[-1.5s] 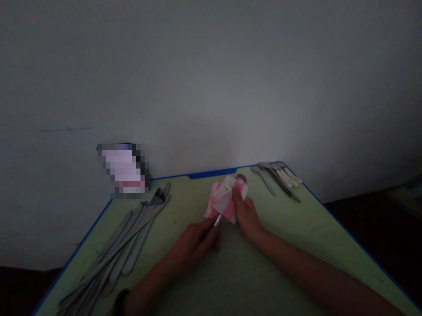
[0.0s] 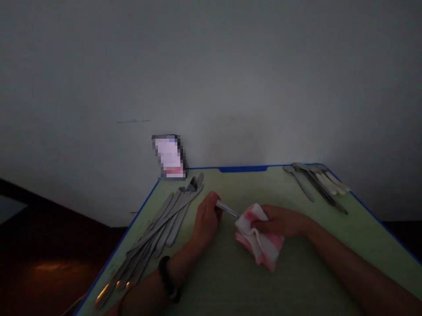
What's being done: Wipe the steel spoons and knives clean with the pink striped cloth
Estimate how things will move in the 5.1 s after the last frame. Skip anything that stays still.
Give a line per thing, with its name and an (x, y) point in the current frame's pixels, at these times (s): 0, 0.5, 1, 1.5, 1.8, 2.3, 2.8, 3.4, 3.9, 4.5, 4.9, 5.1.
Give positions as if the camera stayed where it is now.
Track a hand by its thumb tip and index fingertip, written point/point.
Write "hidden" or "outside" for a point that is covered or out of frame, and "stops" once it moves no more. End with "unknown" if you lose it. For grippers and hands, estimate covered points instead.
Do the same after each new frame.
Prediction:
steel spoon: (232, 212) (253, 210) (260, 183) (232, 208) (233, 209) (239, 213) (244, 219) (243, 213) (238, 211) (235, 220) (242, 212) (240, 207)
pink and white striped cloth: (259, 235) (264, 192) (254, 201) (247, 234) (255, 235) (256, 220) (261, 225) (272, 242) (269, 242) (266, 250) (279, 237) (278, 233)
left hand: (215, 194)/(217, 208) (247, 228)/(245, 235) (244, 218)/(245, 228) (229, 203)/(231, 212) (233, 204)/(236, 199) (231, 202)/(229, 188) (227, 196)/(231, 192) (246, 222)/(240, 201) (241, 207)/(237, 212) (242, 218)/(237, 223) (229, 201)/(223, 210) (225, 197)/(220, 203)
right hand: (254, 228)/(245, 228) (265, 185)/(260, 186) (258, 193)/(252, 200) (240, 226)/(241, 230) (245, 227)/(242, 230) (255, 192)/(251, 211) (254, 199)/(249, 208) (249, 219)/(252, 229) (249, 219)/(251, 227) (244, 230)/(253, 237) (262, 217)/(264, 225) (260, 214)/(262, 223)

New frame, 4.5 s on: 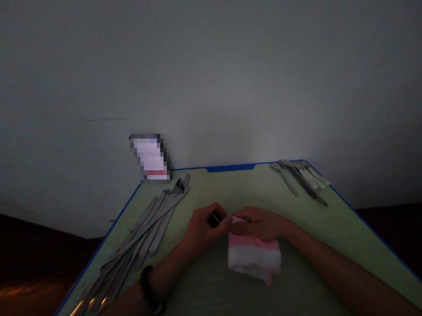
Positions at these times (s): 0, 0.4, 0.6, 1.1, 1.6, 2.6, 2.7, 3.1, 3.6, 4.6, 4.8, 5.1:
steel spoon: (223, 221) (229, 213) (227, 208) (227, 204) (222, 203) (232, 208) (225, 204) (222, 201) (221, 199) (227, 204) (227, 204) (223, 204)
pink and white striped cloth: (254, 249) (267, 234) (265, 231) (263, 231) (259, 230) (246, 185) (249, 184) (245, 190) (239, 208) (240, 198) (239, 200) (242, 202)
left hand: (230, 219)/(225, 224) (216, 202)/(210, 212) (212, 198)/(207, 205) (224, 203)/(225, 201) (225, 205)/(227, 205) (232, 215)/(232, 238) (227, 210)/(226, 232) (223, 205)/(222, 224) (221, 206)/(218, 223) (226, 215)/(224, 223) (226, 215)/(223, 223) (222, 210)/(220, 221)
right hand: (232, 231)/(241, 237) (249, 216)/(252, 224) (248, 214)/(250, 222) (248, 212)/(249, 219) (242, 212)/(246, 220) (261, 175)/(244, 173) (262, 175)/(247, 174) (256, 182)/(245, 182) (251, 198)/(247, 195) (250, 191)/(243, 175) (247, 199)/(239, 184) (252, 183)/(239, 185)

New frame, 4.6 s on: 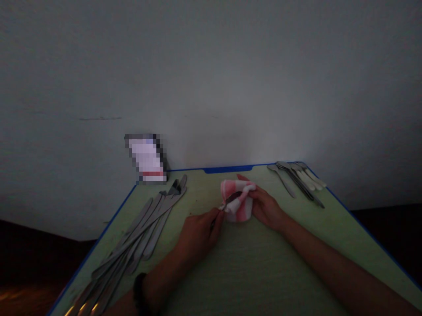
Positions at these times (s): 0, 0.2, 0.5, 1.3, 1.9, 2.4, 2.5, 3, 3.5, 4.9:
steel spoon: (224, 206) (224, 206) (220, 206) (226, 213) (224, 215) (214, 220) (214, 217) (248, 219) (243, 218) (222, 211)
pink and white striped cloth: (237, 200) (237, 202) (239, 204) (240, 206) (238, 207) (234, 206) (234, 205) (248, 189) (244, 192) (235, 222)
left hand: (223, 218)/(221, 225) (223, 218)/(220, 226) (219, 212)/(217, 223) (224, 220)/(226, 222) (224, 220)/(227, 223) (220, 219)/(225, 222) (221, 218)/(223, 223) (241, 249)/(244, 240) (241, 245)/(235, 242) (229, 214)/(224, 211)
right hand: (248, 193)/(240, 177) (244, 201)/(237, 186) (249, 186)/(237, 187) (240, 198)/(236, 199) (239, 196)/(242, 206) (237, 196)/(236, 205) (237, 196)/(236, 202) (255, 181)/(245, 180) (248, 185)/(238, 191) (234, 218)/(231, 212)

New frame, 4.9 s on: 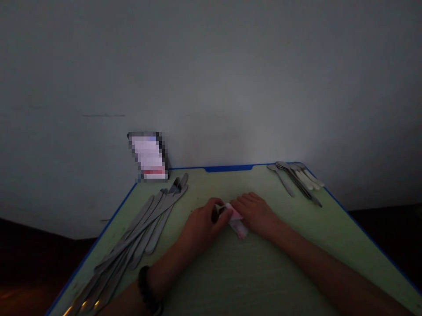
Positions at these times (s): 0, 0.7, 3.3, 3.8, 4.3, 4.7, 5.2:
steel spoon: (224, 209) (226, 224) (223, 217) (224, 203) (227, 198) (223, 203) (205, 193)
pink and white striped cloth: (236, 219) (236, 224) (236, 227) (242, 209) (241, 211) (238, 217) (237, 209)
left hand: (230, 212)/(225, 208) (237, 227)/(223, 224) (221, 217)/(219, 218) (212, 200)/(213, 219) (224, 207)/(222, 201) (223, 204)/(222, 205) (205, 192)/(209, 194)
right hand: (234, 215)/(232, 210) (234, 222)/(229, 215) (235, 221)/(227, 210) (241, 205)/(234, 196) (243, 203)/(236, 195) (237, 211)/(231, 201) (242, 198)/(236, 191)

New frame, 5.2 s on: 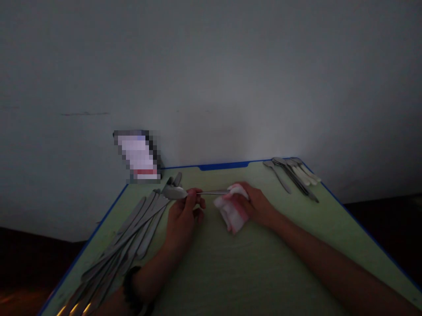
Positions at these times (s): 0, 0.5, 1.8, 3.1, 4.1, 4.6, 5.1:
steel spoon: (198, 193) (212, 216) (214, 219) (229, 214) (220, 210) (223, 206) (225, 211)
pink and white striped cloth: (232, 208) (248, 185) (230, 194) (235, 188) (231, 180) (232, 183) (228, 183)
left hand: (198, 192)/(202, 194) (212, 201)/(216, 217) (226, 218)/(227, 228) (231, 231)/(221, 242) (226, 217)/(224, 227) (223, 213)/(217, 231) (229, 227)/(224, 232)
right hand: (236, 196)/(231, 190) (254, 175)/(246, 175) (234, 196)/(229, 189) (239, 187)/(233, 186) (236, 182)/(233, 188) (236, 184)/(234, 182) (230, 188)/(230, 181)

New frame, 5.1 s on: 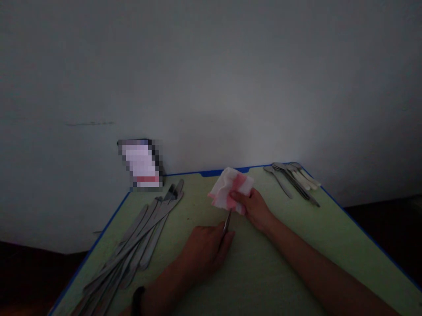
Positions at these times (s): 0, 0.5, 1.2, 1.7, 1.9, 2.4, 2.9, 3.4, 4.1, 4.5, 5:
steel spoon: (228, 219) (229, 218) (228, 209) (228, 213) (227, 215) (226, 219) (226, 221) (226, 221) (226, 219) (235, 214) (237, 217)
pink and white striped cloth: (231, 190) (234, 193) (233, 198) (232, 191) (230, 193) (230, 196) (229, 196) (229, 197) (229, 197) (235, 189) (235, 189)
left hand: (233, 235)/(228, 240) (232, 233)/(227, 241) (229, 228)/(228, 230) (230, 230)/(225, 241) (230, 230)/(224, 244) (231, 233)/(225, 243) (232, 235)/(224, 244) (232, 236)/(224, 245) (229, 229)/(222, 247) (233, 238)/(226, 247) (234, 246)/(233, 232)
right hand: (232, 195)/(233, 188) (240, 194)/(238, 189) (239, 194)/(237, 192) (241, 186)/(235, 186) (236, 190)/(232, 187) (234, 193)/(232, 188) (234, 193)/(230, 190) (233, 192)/(230, 189) (235, 196)/(234, 192) (240, 185)/(237, 186) (240, 185)/(238, 184)

